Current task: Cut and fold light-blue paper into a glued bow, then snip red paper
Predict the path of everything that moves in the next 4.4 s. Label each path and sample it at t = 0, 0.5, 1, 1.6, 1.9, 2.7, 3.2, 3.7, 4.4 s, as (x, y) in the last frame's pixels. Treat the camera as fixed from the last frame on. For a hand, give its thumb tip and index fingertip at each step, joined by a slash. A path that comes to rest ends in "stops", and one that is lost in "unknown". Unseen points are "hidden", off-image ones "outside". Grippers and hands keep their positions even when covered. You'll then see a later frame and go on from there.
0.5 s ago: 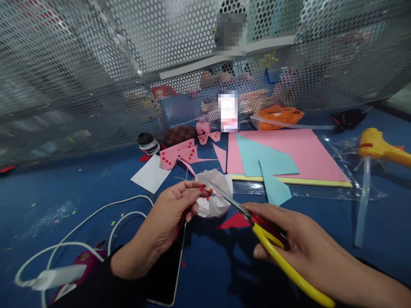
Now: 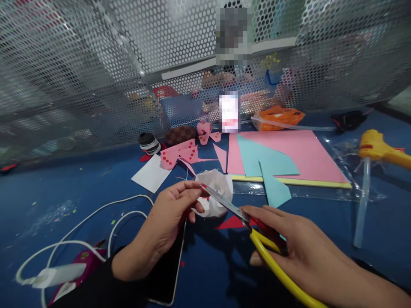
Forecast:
left hand: (206, 189)/(204, 187) (207, 190)/(203, 189) (209, 188)/(205, 187) (210, 188)/(207, 188) (205, 185)/(206, 186) (204, 190)/(201, 191) (207, 192)/(205, 196) stops
right hand: (251, 249)/(237, 218) (250, 240)/(236, 220) (249, 237)/(236, 225) (249, 237)/(237, 228) (248, 234)/(234, 210) (250, 245)/(236, 216) (247, 244)/(233, 219) (248, 241)/(236, 231) (245, 242)/(235, 231)

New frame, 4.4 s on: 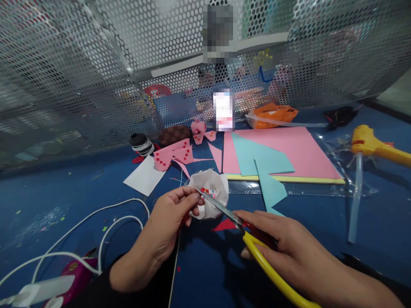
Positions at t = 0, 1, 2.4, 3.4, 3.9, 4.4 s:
yellow and red handled scissors: (245, 228) (247, 226) (245, 229) (261, 215) (263, 233) (286, 216)
thin red paper strip: (200, 192) (197, 192) (198, 192) (233, 236) (238, 240) (235, 251)
left hand: (206, 193)/(202, 197) (202, 193)/(198, 192) (206, 193)/(194, 191) (237, 239)/(226, 211) (257, 264)/(241, 226) (170, 189)/(171, 187)
right hand: (242, 245)/(231, 234) (243, 255)/(233, 224) (242, 242)/(235, 233) (247, 246)/(242, 205) (255, 262)/(245, 223) (265, 244)/(260, 212)

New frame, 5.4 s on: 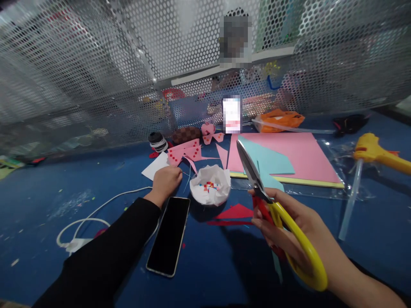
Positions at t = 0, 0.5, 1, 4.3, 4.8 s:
thin red paper strip: (231, 223) (233, 225) (233, 230) (215, 214) (212, 215)
small bowl lined with white tissue: (210, 186) (210, 186) (211, 185) (227, 213) (227, 213)
left hand: (184, 173)/(182, 166) (200, 183)/(207, 182) (205, 203)/(206, 205) (219, 215)/(222, 234) (212, 216)/(218, 230)
right hand: (252, 216)/(253, 203) (251, 222)/(251, 205) (255, 225)/(253, 199) unknown

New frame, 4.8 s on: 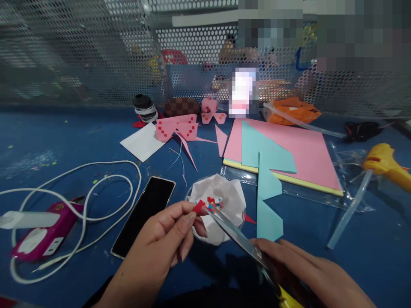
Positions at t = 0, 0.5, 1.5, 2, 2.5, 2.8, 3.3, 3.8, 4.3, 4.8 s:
yellow and red handled scissors: hidden (263, 273) (264, 270) (266, 271) (267, 272) (264, 268) (266, 269) (265, 270) (268, 269) (272, 271)
thin red paper strip: (198, 207) (206, 215) (205, 208) (201, 209) (202, 212) (205, 210) (208, 210) (205, 210) (206, 211) (205, 207)
left hand: (199, 210)/(203, 226) (205, 216)/(209, 228) (209, 212)/(210, 226) (202, 212)/(202, 208) (202, 212)/(203, 217) (205, 211)/(206, 215) (205, 210)/(203, 211) (206, 212)/(203, 210) (205, 211)/(204, 219) (205, 209)/(205, 215)

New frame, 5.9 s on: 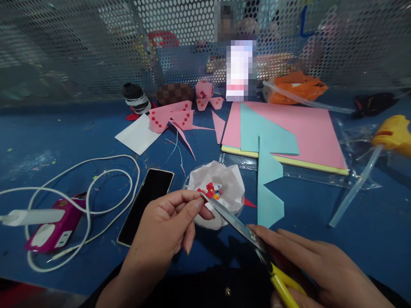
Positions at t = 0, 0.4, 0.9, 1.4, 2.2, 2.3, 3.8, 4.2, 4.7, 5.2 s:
left hand: (206, 198)/(205, 214) (205, 198)/(206, 206) (206, 198)/(205, 212) (204, 196)/(205, 205) (205, 198)/(204, 208) (205, 198)/(204, 208) (201, 194)/(199, 205) (205, 198)/(206, 210) stops
right hand: (265, 275)/(245, 229) (270, 273)/(249, 227) (269, 271)/(247, 227) (272, 286)/(251, 226) (265, 280)/(245, 228) (265, 277)/(244, 227) (267, 295)/(250, 230) (264, 287)/(245, 232) (265, 281)/(244, 231) (266, 277)/(245, 230)

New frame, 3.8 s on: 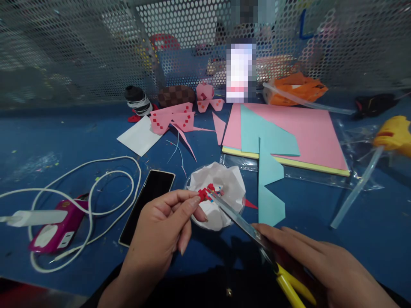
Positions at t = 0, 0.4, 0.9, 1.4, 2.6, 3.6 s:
left hand: (202, 195)/(200, 206) (206, 199)/(207, 211) (206, 199)/(206, 210) (206, 197)/(207, 213) (203, 199)/(203, 212) (206, 199)/(205, 215)
right hand: (269, 296)/(251, 231) (265, 289)/(246, 233) (266, 282)/(245, 232) (267, 279)/(246, 231) (268, 300)/(244, 233) (267, 282)/(245, 228)

